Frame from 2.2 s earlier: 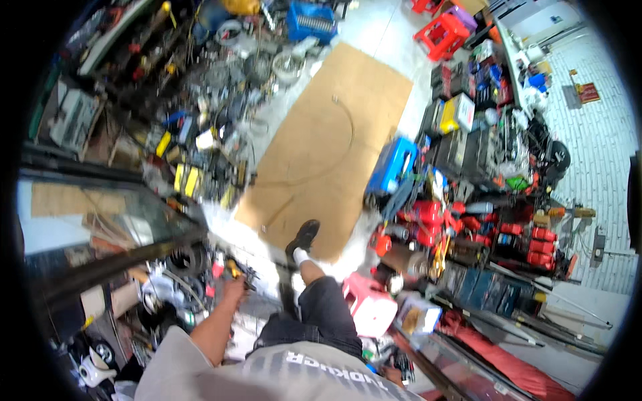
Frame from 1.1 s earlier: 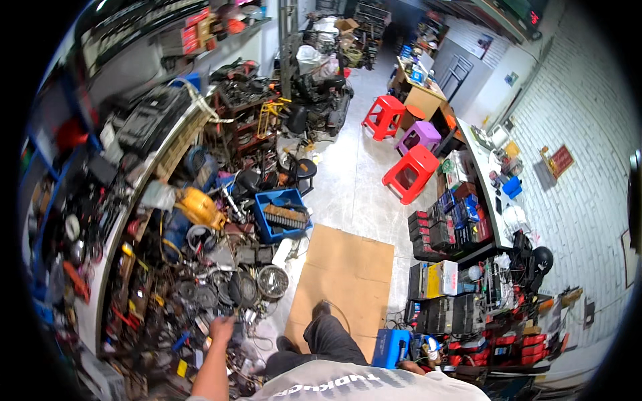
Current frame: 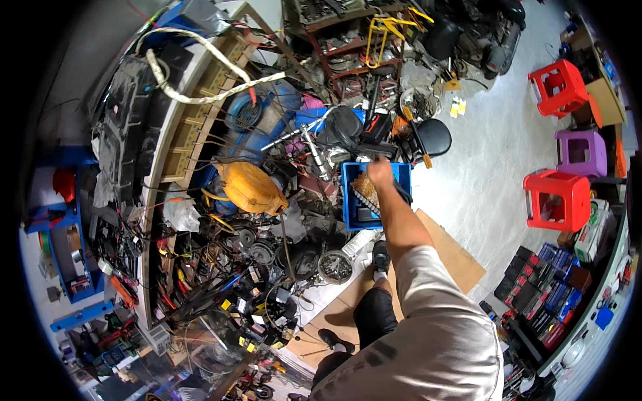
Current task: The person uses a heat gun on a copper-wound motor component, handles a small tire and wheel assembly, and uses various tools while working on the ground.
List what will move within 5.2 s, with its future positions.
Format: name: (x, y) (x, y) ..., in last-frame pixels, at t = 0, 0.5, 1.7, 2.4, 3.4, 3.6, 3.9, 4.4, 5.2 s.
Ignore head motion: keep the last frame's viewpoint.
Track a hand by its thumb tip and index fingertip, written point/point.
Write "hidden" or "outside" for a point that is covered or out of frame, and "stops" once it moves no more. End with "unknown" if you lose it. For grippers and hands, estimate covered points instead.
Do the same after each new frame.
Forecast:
left hand: (281, 378)/(282, 380) (312, 394)/(313, 395) (253, 364)/(254, 364) (143, 306)/(140, 306) (142, 311)/(137, 311) (142, 311)/(137, 311) (141, 312)/(137, 312) (140, 312)/(136, 312) (144, 308)/(141, 308)
right hand: (369, 161)/(374, 159) (427, 300)/(428, 301) (337, 328)/(344, 323) (305, 304)/(310, 303) (247, 184)/(250, 184) (250, 177)/(253, 176) (256, 168)/(258, 168) (249, 186)/(255, 185) (255, 308)/(253, 307)

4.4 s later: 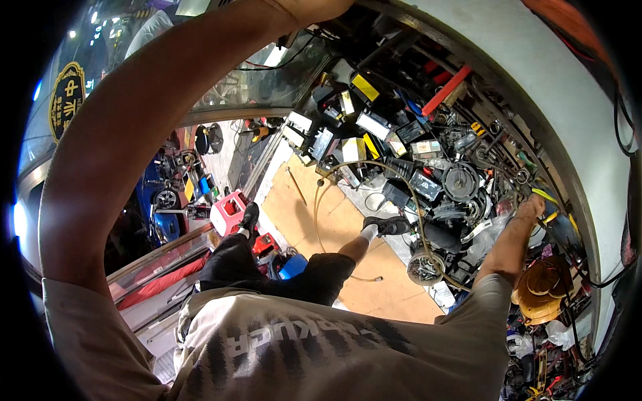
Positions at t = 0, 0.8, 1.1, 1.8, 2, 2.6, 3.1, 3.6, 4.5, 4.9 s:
left hand: outside outside (344, 196)/(345, 164) (238, 278)/(242, 279) (246, 268)/(252, 268) (222, 264)/(225, 264) (185, 222)/(187, 222) (163, 150)/(166, 150) (205, 124)/(209, 128) (188, 148)/(190, 151)
right hand: (544, 193)/(540, 195) (416, 278)/(418, 280) (397, 342)/(404, 344) (352, 256)/(348, 260) (330, 228)/(327, 233) (200, 129)/(203, 131) (229, 146)/(227, 152) (214, 118)/(214, 119) (194, 120)/(197, 118) (176, 136)/(178, 134)

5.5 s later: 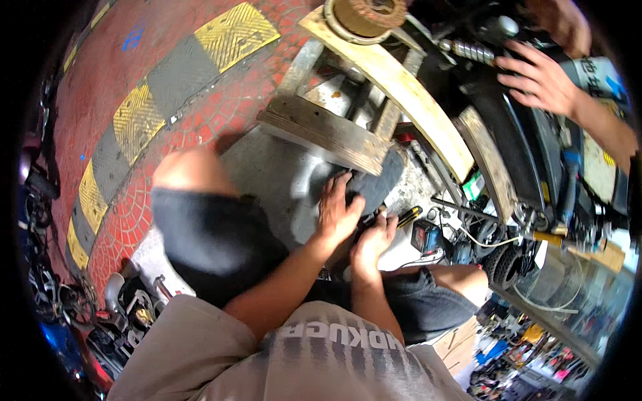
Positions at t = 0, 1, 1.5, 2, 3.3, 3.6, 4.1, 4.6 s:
small black tire with metal rim: (373, 183) (424, 247) (416, 71) (420, 81) (412, 107) (419, 107) (409, 94) (400, 102)
flat metal scraper blade: (379, 213) (439, 297) (460, 111) (433, 96) (445, 96) (403, 111) (433, 116) (435, 89)
left hand: (360, 195)/(347, 174) (454, 282)/(402, 212) (436, 12)/outside (452, 35)/outside (485, 85)/(454, 8) (487, 88)/(452, 12) (470, 67)/outside (480, 63)/(441, 1)
right hand: (383, 212)/(380, 209) (468, 294)/(457, 281) (460, 130)/(436, 109) (444, 106)/(452, 109) (452, 111)/(451, 110) (398, 110)/(390, 124) (448, 126)/(448, 130) (442, 108)/(440, 105)

